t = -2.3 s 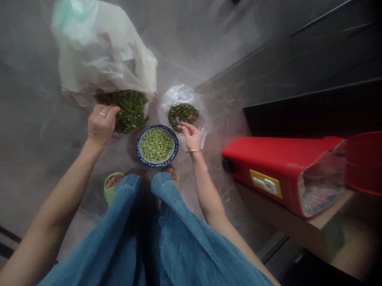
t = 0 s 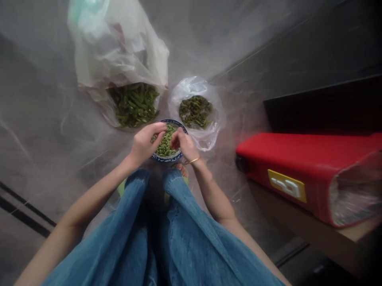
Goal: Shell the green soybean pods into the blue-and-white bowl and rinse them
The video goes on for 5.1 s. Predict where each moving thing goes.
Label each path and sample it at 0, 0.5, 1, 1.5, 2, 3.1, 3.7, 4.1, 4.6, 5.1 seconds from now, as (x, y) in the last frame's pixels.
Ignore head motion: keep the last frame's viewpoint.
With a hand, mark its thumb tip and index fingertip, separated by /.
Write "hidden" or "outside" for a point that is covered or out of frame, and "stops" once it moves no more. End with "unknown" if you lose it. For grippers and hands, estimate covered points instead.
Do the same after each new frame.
green soybean pod: (171, 139) (169, 139) (163, 137) (167, 137) (167, 137) hidden hidden hidden hidden hidden
green soybean pod: hidden hidden hidden hidden hidden (202, 121) (186, 140) (176, 143) stops
left hand: (163, 133)/(165, 127) (165, 142)/(171, 135) (162, 136)/(159, 126) (163, 137)/(164, 125) (162, 137)/(164, 129) (151, 125)/(158, 118) (185, 144)/(191, 135) (173, 145)/(178, 135) (175, 145)/(178, 140) (171, 143)/(171, 133)
right hand: (181, 126)/(172, 142) (170, 135)/(166, 144) (162, 139)/(162, 143) (166, 136)/(165, 142) (167, 135)/(163, 139) (201, 120)/(202, 121) (189, 142)/(185, 141) (178, 141)/(174, 143) stops

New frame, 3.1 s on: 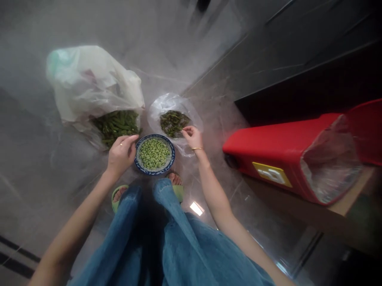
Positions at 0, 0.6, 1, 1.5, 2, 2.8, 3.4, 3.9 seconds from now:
green soybean pod: (182, 131) (167, 153) (161, 156) (160, 156) (159, 158) hidden hidden hidden
green soybean pod: hidden hidden hidden hidden hidden hidden (190, 131) (172, 147)
left hand: (133, 145)/(138, 137) (166, 156)/(170, 147) (158, 159)/(161, 148) (160, 158)/(162, 153) (156, 157)/(154, 148) (123, 133)/(124, 117) (148, 146)/(148, 137) (164, 154)/(164, 145)
right hand: (181, 131)/(182, 131) (170, 154)/(168, 153) (161, 154)/(159, 157) (161, 155)/(157, 157) (160, 157)/(157, 155) (190, 131)/(189, 128) (190, 132)/(190, 129) (173, 147)/(178, 144)

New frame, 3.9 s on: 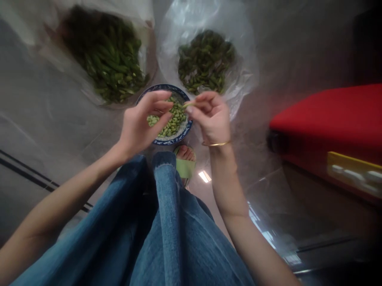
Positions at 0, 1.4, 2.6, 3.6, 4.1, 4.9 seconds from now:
green soybean pod: (187, 105) (168, 120) (170, 121) hidden hidden hidden
green soybean pod: hidden hidden hidden (220, 78) (174, 113) (172, 117)
left hand: (169, 116)/(170, 98) (162, 123)/(167, 109) (167, 123)/(166, 123) (139, 98)/(140, 79) (172, 119)/(174, 101) (168, 121)/(171, 108)
right hand: (187, 105)/(199, 99) (169, 114)/(164, 120) (166, 116)/(161, 115) (216, 80)/(216, 72) (176, 115)/(179, 97) (175, 110)/(171, 116)

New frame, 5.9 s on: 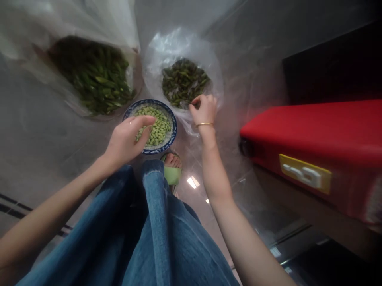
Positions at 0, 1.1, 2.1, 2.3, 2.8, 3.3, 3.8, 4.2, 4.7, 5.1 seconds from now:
green soybean pod: hidden (191, 84) (150, 116) (148, 115) (147, 121) (136, 119) (139, 120) hidden hidden hidden
left hand: (149, 128)/(155, 123) (144, 125)/(150, 121) (143, 122)/(150, 112) (141, 122)/(149, 111) (143, 126)/(150, 115) (132, 120)/(132, 105) (131, 117)/(139, 109) (105, 88)/(110, 69) (129, 111)/(137, 104) (136, 111)/(144, 107)
right hand: (191, 104)/(192, 103) (187, 86)/(191, 80) (150, 110)/(154, 119) (146, 108)/(151, 119) (143, 114)/(147, 117) (135, 121)/(140, 119) (138, 127)/(140, 119) (175, 91)/(173, 87) (177, 82)/(178, 83) (187, 90)/(191, 89)

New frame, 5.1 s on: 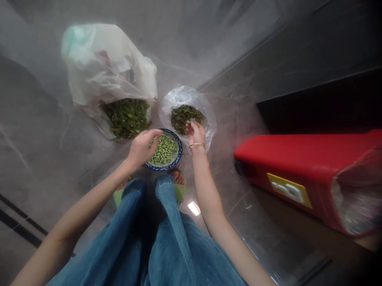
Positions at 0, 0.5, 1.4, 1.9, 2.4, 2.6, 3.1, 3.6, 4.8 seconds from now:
green soybean pod: hidden hidden (180, 119) (164, 138) (162, 143) (161, 143) (160, 146) (161, 145) (163, 154)
left hand: (157, 138)/(161, 135) (157, 140)/(161, 138) (155, 139)/(160, 136) (160, 141)/(162, 138) (159, 147)/(164, 141) (159, 147)/(163, 141) (159, 148)/(159, 148) (160, 149)/(162, 138) (159, 154)/(165, 148)
right hand: (191, 122)/(193, 122) (178, 121)/(179, 119) (180, 115)/(179, 115) (166, 138)/(166, 137) (162, 140)/(162, 142) (161, 140)/(161, 143) (162, 143)/(162, 146) (161, 142)/(162, 147) (162, 151)/(162, 152)

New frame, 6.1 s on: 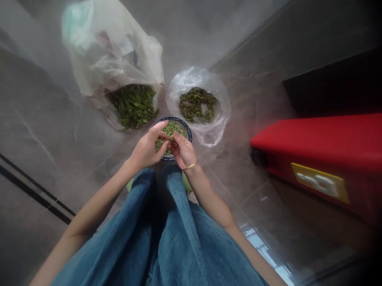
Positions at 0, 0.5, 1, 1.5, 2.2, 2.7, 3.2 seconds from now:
left hand: (167, 142)/(167, 123) (170, 141)/(161, 124) (169, 143)/(162, 128) (167, 145)/(160, 137) (169, 145)/(168, 129) (165, 143)/(164, 135) (164, 142)/(161, 135)
right hand: (173, 131)/(174, 138) (174, 132)/(175, 140) (172, 132)/(175, 141) (172, 134)/(173, 143) (174, 133)/(176, 143) (168, 138)/(170, 141) (166, 144)/(167, 139)

